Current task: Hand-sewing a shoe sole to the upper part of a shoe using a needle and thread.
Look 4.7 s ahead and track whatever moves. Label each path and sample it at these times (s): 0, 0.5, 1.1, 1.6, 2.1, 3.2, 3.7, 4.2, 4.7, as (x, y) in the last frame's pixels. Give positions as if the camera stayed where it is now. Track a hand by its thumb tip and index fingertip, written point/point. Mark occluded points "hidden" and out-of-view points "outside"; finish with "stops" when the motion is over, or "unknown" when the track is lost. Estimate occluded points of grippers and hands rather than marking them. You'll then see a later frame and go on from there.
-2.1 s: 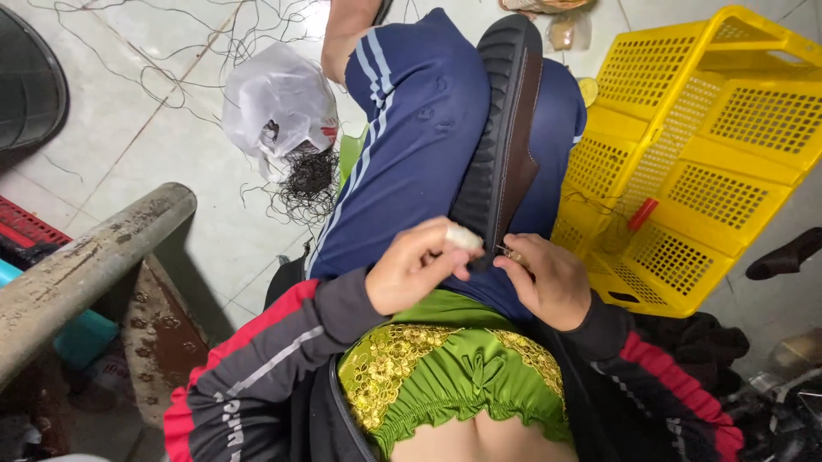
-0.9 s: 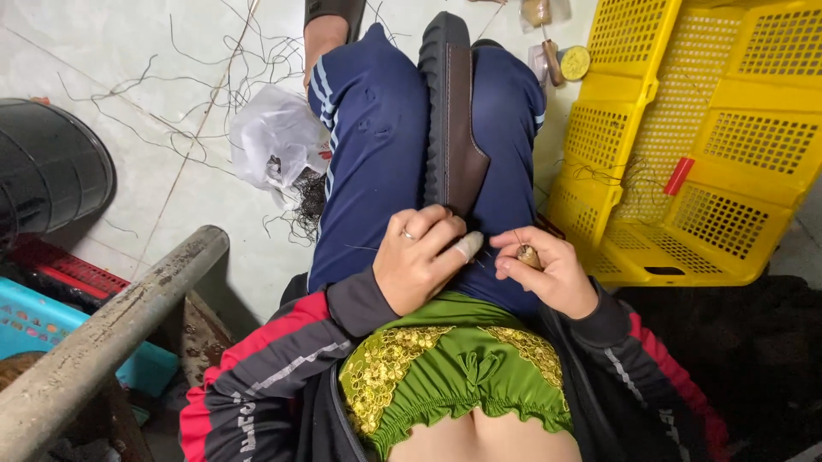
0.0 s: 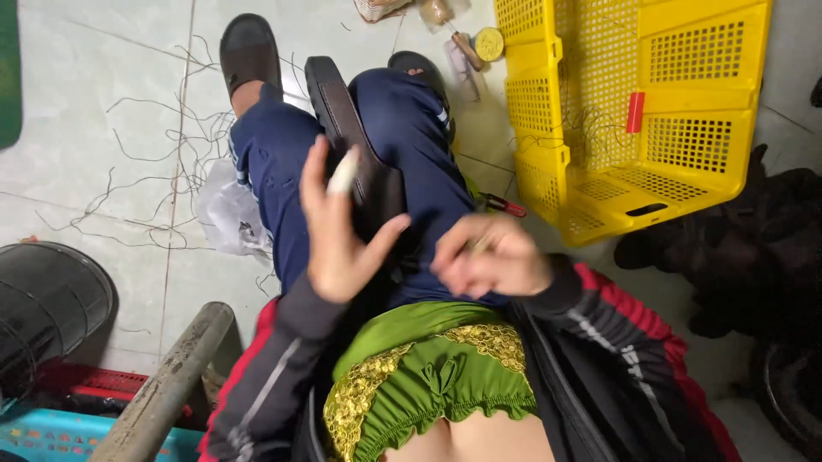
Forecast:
brown sandal with black sole: (358, 157) (385, 194) (405, 183) (417, 192) (407, 185) (410, 180) (386, 187) (381, 196) (394, 204)
wooden-handled sewing awl: (478, 245) (489, 264) (501, 283) (492, 296) (480, 266) (465, 270) (499, 274) (501, 285) (503, 296)
thin sewing thread: (414, 267) (428, 273) (442, 278) (416, 265) hidden hidden (446, 287) (476, 261) (443, 295)
left hand: (406, 220)/(356, 152) (415, 251)/(441, 218) (418, 289)/(406, 297) (337, 202)/(381, 215) (441, 301)/(398, 222) (419, 276)/(419, 267) (433, 293)/(437, 285) (426, 323)/(417, 312) (398, 282)/(425, 297)
right hand: (465, 269)/(445, 262) (725, 131)/(720, 127) (479, 284)/(459, 278) (475, 291)/(447, 292) (483, 271)/(443, 266) (458, 273)/(451, 257) (492, 287)/(463, 284) (714, 201)/(700, 196) (484, 305)/(467, 301)

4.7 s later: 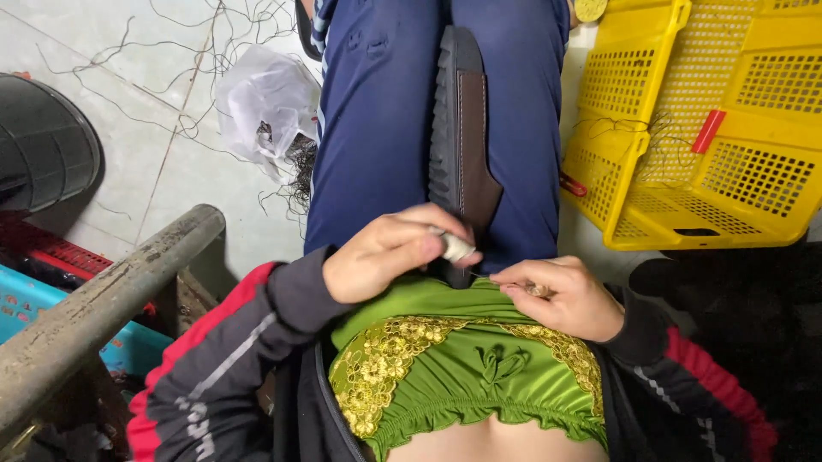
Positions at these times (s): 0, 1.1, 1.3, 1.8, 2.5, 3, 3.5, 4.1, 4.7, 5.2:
brown sandal with black sole: (461, 154) (470, 148) (473, 145) (460, 137) (463, 149) (470, 154) (467, 153) (475, 147) (463, 135) (472, 134)
wooden-handled sewing awl: (536, 289) (492, 251) (498, 254) (560, 265) hidden hidden (524, 247) (555, 238) (590, 228) hidden
thin sewing thread: (478, 272) hidden hidden (495, 262) (486, 253) (519, 198) (517, 191) (515, 211) (512, 232) (482, 245)
left hand: (445, 244)/(466, 268) (470, 271)/(435, 244) (452, 282)/(451, 273) (465, 270)/(481, 244) (451, 264)/(431, 263) (404, 131)/(418, 174) (464, 267)/(452, 196) (464, 267)/(432, 241) (474, 255)/(481, 209) (465, 276)/(469, 258)
right hand: (511, 294)/(495, 285) (488, 257)/(479, 241) (493, 262)/(489, 237) (551, 273)/(520, 249) (544, 259)/(532, 220) (509, 264)/(483, 241) (516, 249)/(479, 234) (490, 262)/(486, 239) (576, 241)/(538, 220) (766, 211)/(768, 224)

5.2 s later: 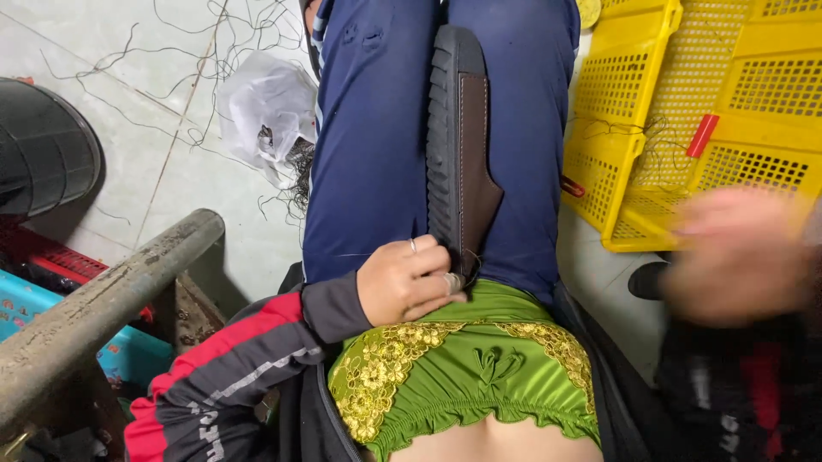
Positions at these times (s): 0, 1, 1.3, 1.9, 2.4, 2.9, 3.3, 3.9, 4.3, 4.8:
brown sandal with black sole: (460, 154) (463, 170) (461, 164) (477, 161) (463, 153) (464, 153) (466, 153) (452, 166) (464, 171) (461, 164)
wooden-handled sewing awl: hidden hidden (519, 254) (503, 258) (550, 272) (528, 271) (511, 271) (533, 287) (525, 272) (515, 253)
thin sewing thread: (473, 261) hidden hidden hidden (492, 269) (473, 258) (475, 261) (475, 270) hidden hidden
left hand: (458, 294)/(461, 275) (331, 107)/(299, 121) (454, 273)/(443, 206) (452, 270)/(457, 265) (471, 270)/(488, 251) (466, 279)/(459, 271) (465, 278)/(455, 279) (439, 249)/(455, 267) (367, 118)/(370, 144) (464, 265)/(451, 189)
right hand: (740, 221)/(742, 234) (512, 264)/(479, 244) (509, 257)/(474, 239) (496, 264)/(490, 240) (544, 282)/(513, 261) (691, 213)/(684, 204) (510, 272)/(497, 263) (507, 295)/(493, 281) (500, 268)/(482, 239) (507, 251)/(476, 234)

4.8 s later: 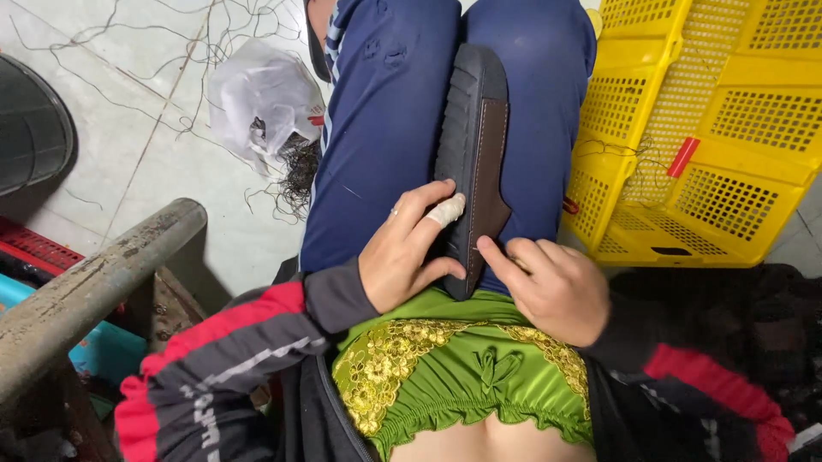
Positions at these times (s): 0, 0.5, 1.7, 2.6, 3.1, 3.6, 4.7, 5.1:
brown sandal with black sole: (471, 171) (496, 170) (474, 160) (477, 170) (476, 168) (487, 166) (475, 172) (481, 169)
wooden-handled sewing awl: (520, 263) (503, 257) hidden hidden (532, 254) hidden hidden (552, 293)
thin sewing thread: hidden hidden (520, 243) hidden hidden hidden (492, 248) (492, 261)
left hand: (469, 273)/(461, 196) (471, 278)/(447, 260) (471, 277)/(470, 249) (375, 107)/(392, 97) (469, 266)/(468, 180) (465, 278)/(455, 268) (459, 266)/(449, 215) (474, 232)/(498, 248)
right hand: (512, 261)/(483, 242) (501, 267)/(495, 240) (787, 206)/(759, 195) (519, 259)/(489, 234) (523, 250)/(484, 230) (499, 260)/(493, 229) (740, 196)/(735, 183) (522, 289)/(508, 271)

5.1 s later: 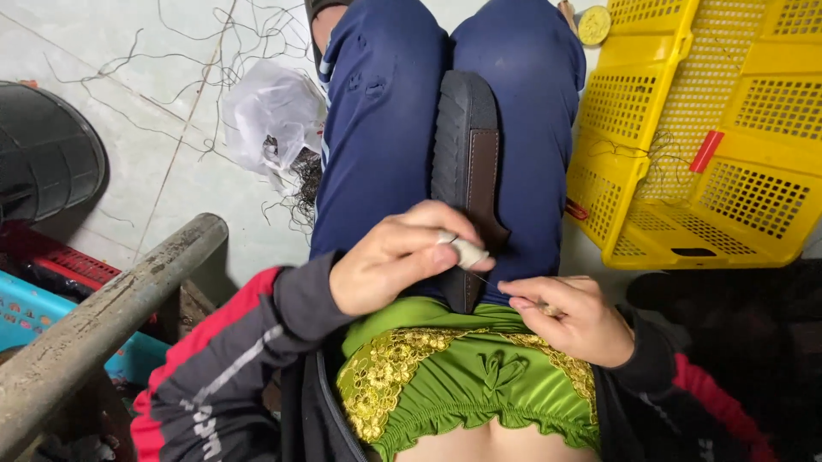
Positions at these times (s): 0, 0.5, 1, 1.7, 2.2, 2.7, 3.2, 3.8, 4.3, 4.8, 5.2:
wooden-handled sewing awl: (550, 308) (539, 283) (528, 258) (495, 263) (563, 277) (561, 289) (560, 302) (537, 252) (521, 255) (505, 257) (493, 258)
thin sewing thread: (485, 278) hidden hidden hidden (496, 277) (520, 248) (502, 268) hidden hidden hidden hidden
left hand: (460, 253)/(486, 268) (393, 138)/(388, 115) (465, 275)/(460, 182) (453, 274)/(459, 271) (468, 275)/(484, 254) (464, 289)/(457, 251) (470, 236)/(486, 254) (468, 258)/(460, 156) (471, 269)/(467, 167) (473, 278)/(465, 178) (457, 285)/(435, 276)
right hand: (519, 304)/(505, 285) (520, 263)/(484, 239) (521, 255)/(482, 236) (495, 269)/(488, 242) (553, 285)/(526, 263) (788, 219)/(773, 204) (521, 292)/(508, 277) (520, 257)/(491, 230) (499, 248)/(480, 226) (513, 263)/(484, 236) (488, 264)/(482, 235)

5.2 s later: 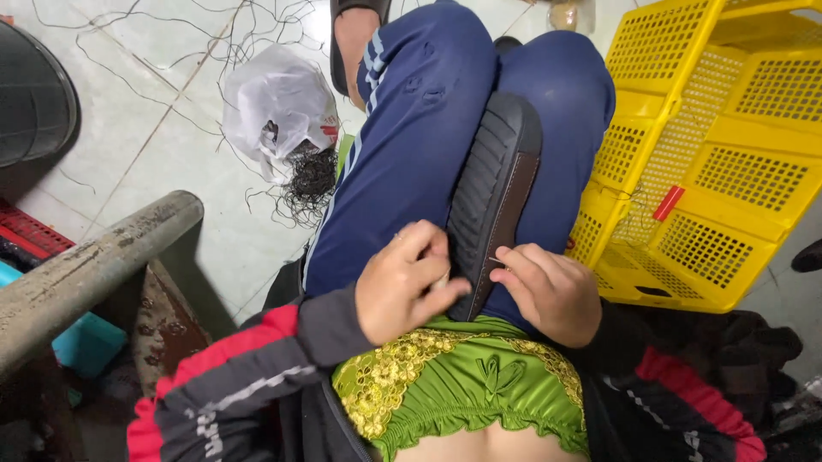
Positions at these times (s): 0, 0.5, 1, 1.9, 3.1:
brown sandal with black sole: (495, 205) (496, 200) (492, 198) (512, 201) (497, 198)
wooden-handled sewing awl: (502, 264) (561, 275) (532, 284) (561, 307) (549, 266)
thin sewing thread: hidden hidden (491, 272) (507, 271) hidden
left hand: (473, 288)/(448, 277) (485, 265)/(484, 236) (492, 289)/(488, 279) (483, 255)/(499, 271) (485, 265)/(494, 178)
right hand: (495, 270)/(494, 241) (555, 274)/(519, 248) (565, 288)/(562, 267) (530, 296)/(520, 286) (545, 266)/(506, 235)

